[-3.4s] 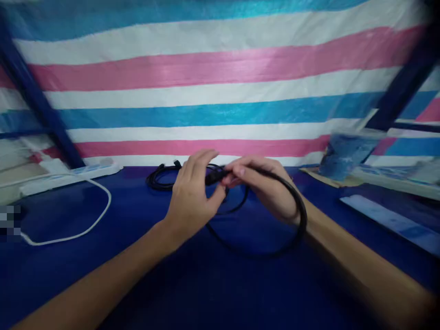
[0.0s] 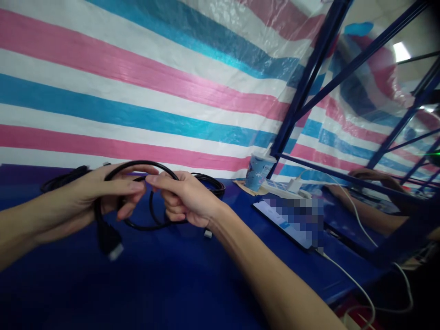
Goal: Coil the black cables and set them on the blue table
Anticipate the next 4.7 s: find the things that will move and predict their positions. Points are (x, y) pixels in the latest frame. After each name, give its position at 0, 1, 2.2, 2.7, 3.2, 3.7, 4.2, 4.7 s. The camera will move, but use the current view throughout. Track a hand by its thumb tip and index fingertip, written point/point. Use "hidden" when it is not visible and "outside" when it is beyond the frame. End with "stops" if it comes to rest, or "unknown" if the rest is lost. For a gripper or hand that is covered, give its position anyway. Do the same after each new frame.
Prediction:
black HDMI cable: (137, 197) (119, 173) (149, 212) (146, 197) (128, 164) (149, 197) (136, 182) (145, 198)
right hand: (144, 176)/(155, 192) (80, 200)/(88, 194) (149, 196)/(147, 197) (147, 190)/(146, 192) (123, 160)/(127, 162) (153, 188)/(157, 187) (140, 172)/(143, 175) (157, 182)/(145, 168)

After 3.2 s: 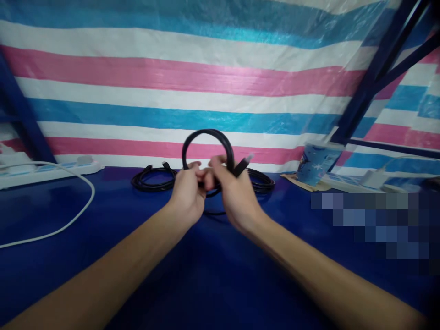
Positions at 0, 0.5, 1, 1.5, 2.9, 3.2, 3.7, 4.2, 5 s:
black HDMI cable: (208, 163) (224, 191) (213, 179) (225, 192) (234, 177) (228, 163) (234, 185) (232, 184) (267, 147)
left hand: (202, 161)/(200, 162) (233, 186)/(231, 179) (201, 148)/(205, 161) (235, 185)/(219, 182) (237, 156)/(221, 160) (212, 136)/(199, 154) (253, 182)/(228, 191) (238, 181)/(230, 181) (197, 181)/(196, 185)
right hand: (212, 160)/(213, 161) (224, 183)/(228, 183) (216, 169)/(217, 172) (230, 178)/(218, 166) (230, 165)/(225, 155) (233, 151)/(230, 150) (235, 174)/(228, 168) (235, 182)/(238, 185) (269, 131)/(275, 152)

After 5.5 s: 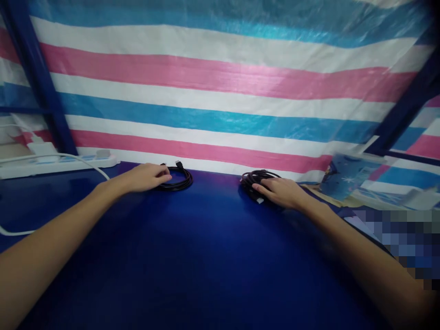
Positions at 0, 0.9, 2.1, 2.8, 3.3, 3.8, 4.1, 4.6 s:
black HDMI cable: (261, 183) (277, 184) stops
black HDMI cable: (172, 178) (311, 190) (276, 148) (194, 185) (283, 215) (295, 171) (289, 174) (297, 215)
left hand: (174, 177)/(170, 180) (245, 160)/(240, 175) (170, 140)/(160, 146) (166, 171)/(161, 174) (247, 144)/(235, 183) (218, 119)/(215, 131) (223, 143)/(231, 161) (233, 171)/(228, 186)
right hand: (253, 185)/(262, 192) (248, 172)/(241, 182) (399, 119)/(397, 161) (283, 232)/(248, 209) (248, 169)/(242, 183) (276, 178)/(264, 171) (257, 167)/(245, 163) (252, 176)/(247, 187)

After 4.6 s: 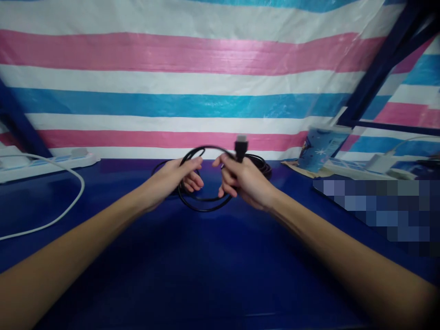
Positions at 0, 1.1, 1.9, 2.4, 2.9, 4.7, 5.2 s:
black HDMI cable: (206, 178) (192, 198) (215, 186) (197, 159) (184, 168) (247, 158) (207, 157)
left hand: (198, 153)/(199, 169) (181, 178)/(188, 173) (214, 161)/(206, 154) (192, 140)/(178, 150) (208, 158)/(212, 167) unknown
right hand: (218, 156)/(214, 167) (204, 182)/(195, 179) (217, 160)/(208, 161) (209, 171)/(205, 168) (193, 189)/(186, 185) (261, 138)/(265, 137) (228, 137)/(213, 145)

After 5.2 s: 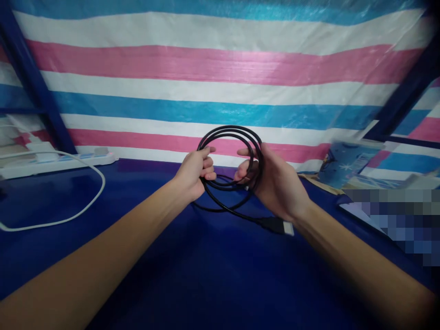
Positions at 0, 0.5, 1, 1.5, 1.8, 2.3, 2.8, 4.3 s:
black HDMI cable: (230, 165) (222, 157) (238, 210) (242, 174) (245, 197) (246, 182) (237, 147) (265, 164)
left hand: (215, 149)/(216, 149) (205, 157)/(206, 152) (266, 161)/(250, 186) (232, 162)/(253, 146) (244, 180)/(253, 178) (249, 179)/(250, 181) (200, 121)/(205, 140) (247, 143)/(257, 149)
right hand: (256, 146)/(239, 154) (259, 142)/(237, 151) (251, 175)/(241, 167) (255, 155)/(251, 160) (252, 172)/(244, 163) (249, 164)/(244, 166) (271, 138)/(258, 149) (265, 147)/(258, 150)

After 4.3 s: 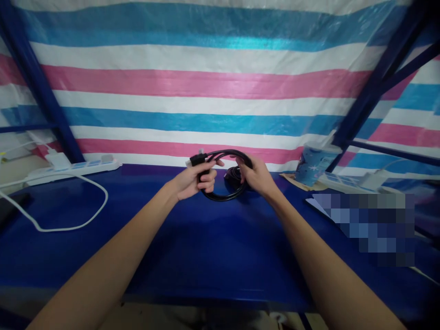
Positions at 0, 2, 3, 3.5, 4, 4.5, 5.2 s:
black HDMI cable: (234, 176) (234, 176) (227, 155) (199, 158) (207, 164) (210, 173) (208, 192)
black HDMI cable: (224, 175) (158, 176) (152, 177) stops
left hand: (217, 160)/(224, 164) (164, 164)/(160, 161) (210, 154)/(211, 148) (182, 147)/(190, 154) (200, 156)/(202, 148) (211, 173)/(217, 170) (210, 182)/(215, 177)
right hand: (234, 159)/(231, 160) (251, 164)/(248, 164) (209, 176)/(201, 166) (211, 171)/(211, 162) (224, 167)/(220, 161) (224, 165)/(223, 161) (208, 179)/(200, 174)

